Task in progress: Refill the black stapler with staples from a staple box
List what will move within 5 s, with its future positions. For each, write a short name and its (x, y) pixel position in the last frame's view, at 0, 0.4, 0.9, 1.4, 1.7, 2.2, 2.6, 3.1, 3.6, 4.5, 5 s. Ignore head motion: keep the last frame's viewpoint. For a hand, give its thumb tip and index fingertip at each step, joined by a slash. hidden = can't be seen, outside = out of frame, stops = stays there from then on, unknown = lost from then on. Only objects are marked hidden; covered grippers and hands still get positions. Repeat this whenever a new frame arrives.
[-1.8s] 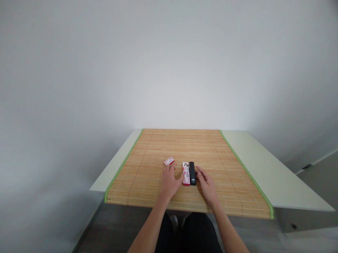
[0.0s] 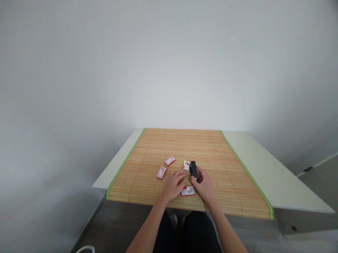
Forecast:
black stapler: (194, 171) (194, 173) (185, 170) (189, 171) (195, 171) stops
larger red and white staple box: (187, 191) (187, 191) (187, 191) (187, 191) (187, 191) (188, 190) (187, 185) (187, 185) (190, 185) (186, 185) (181, 184)
left hand: (186, 181)/(189, 175) (182, 171)/(186, 166) (183, 183)/(185, 174) (182, 183)/(185, 173) (182, 183)/(184, 173) (184, 197)/(183, 187) (185, 192)/(182, 184) (183, 191)/(181, 183) (182, 185)/(180, 177) (183, 190)/(181, 178) (181, 190)/(181, 183)
right hand: (194, 177)/(197, 167) (196, 179)/(195, 170) (186, 174)/(183, 169) (198, 166)/(197, 162) (212, 173)/(211, 169) (201, 189)/(200, 190) (194, 187)/(194, 190) (194, 190)/(192, 181) (195, 186)/(193, 176) (181, 167)/(181, 168) (184, 186)/(183, 188)

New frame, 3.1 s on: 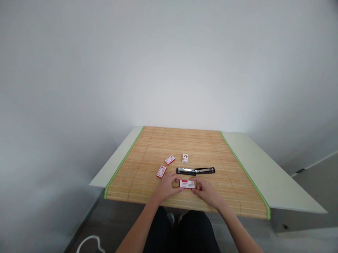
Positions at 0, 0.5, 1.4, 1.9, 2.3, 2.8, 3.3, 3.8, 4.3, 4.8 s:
black stapler: (195, 171) (195, 171) (195, 171) (195, 171) (195, 171) (195, 171) (195, 171) (188, 168) (185, 168) (195, 170)
left hand: (184, 190)/(181, 182) (182, 184)/(180, 176) (183, 190)/(182, 177) (181, 189)/(181, 182) (179, 189)/(180, 183) (184, 190)/(184, 182) (181, 180)/(183, 172) (179, 179)/(183, 172) (178, 181)/(183, 172) (172, 171)/(171, 157)
right hand: (194, 190)/(192, 181) (195, 186)/(193, 175) (182, 166)/(181, 168) (184, 185)/(183, 187) (195, 188)/(194, 181) (192, 190)/(189, 187) (216, 172)/(219, 163) (192, 165)/(191, 159) (187, 172)/(184, 165) (198, 173)/(197, 168)

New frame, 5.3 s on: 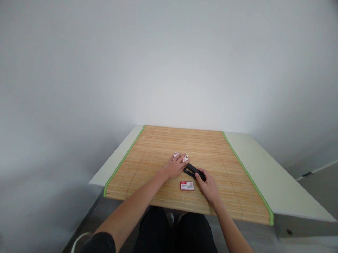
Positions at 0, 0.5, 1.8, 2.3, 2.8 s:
black stapler: (195, 172) (195, 172) (171, 174) (155, 164) (155, 164)
small red and white staple box: (176, 155) (145, 154) (146, 157) stops
larger red and white staple box: (187, 186) (187, 186) hidden hidden (149, 172)
small white patterned box: (185, 158) (153, 153) stops
left hand: (185, 168)/(191, 161) (156, 163)/(157, 154) unknown
right hand: (198, 174)/(197, 170) (198, 174)/(197, 170) (170, 180)/(173, 167) (154, 170)/(155, 161) (154, 169)/(157, 161)

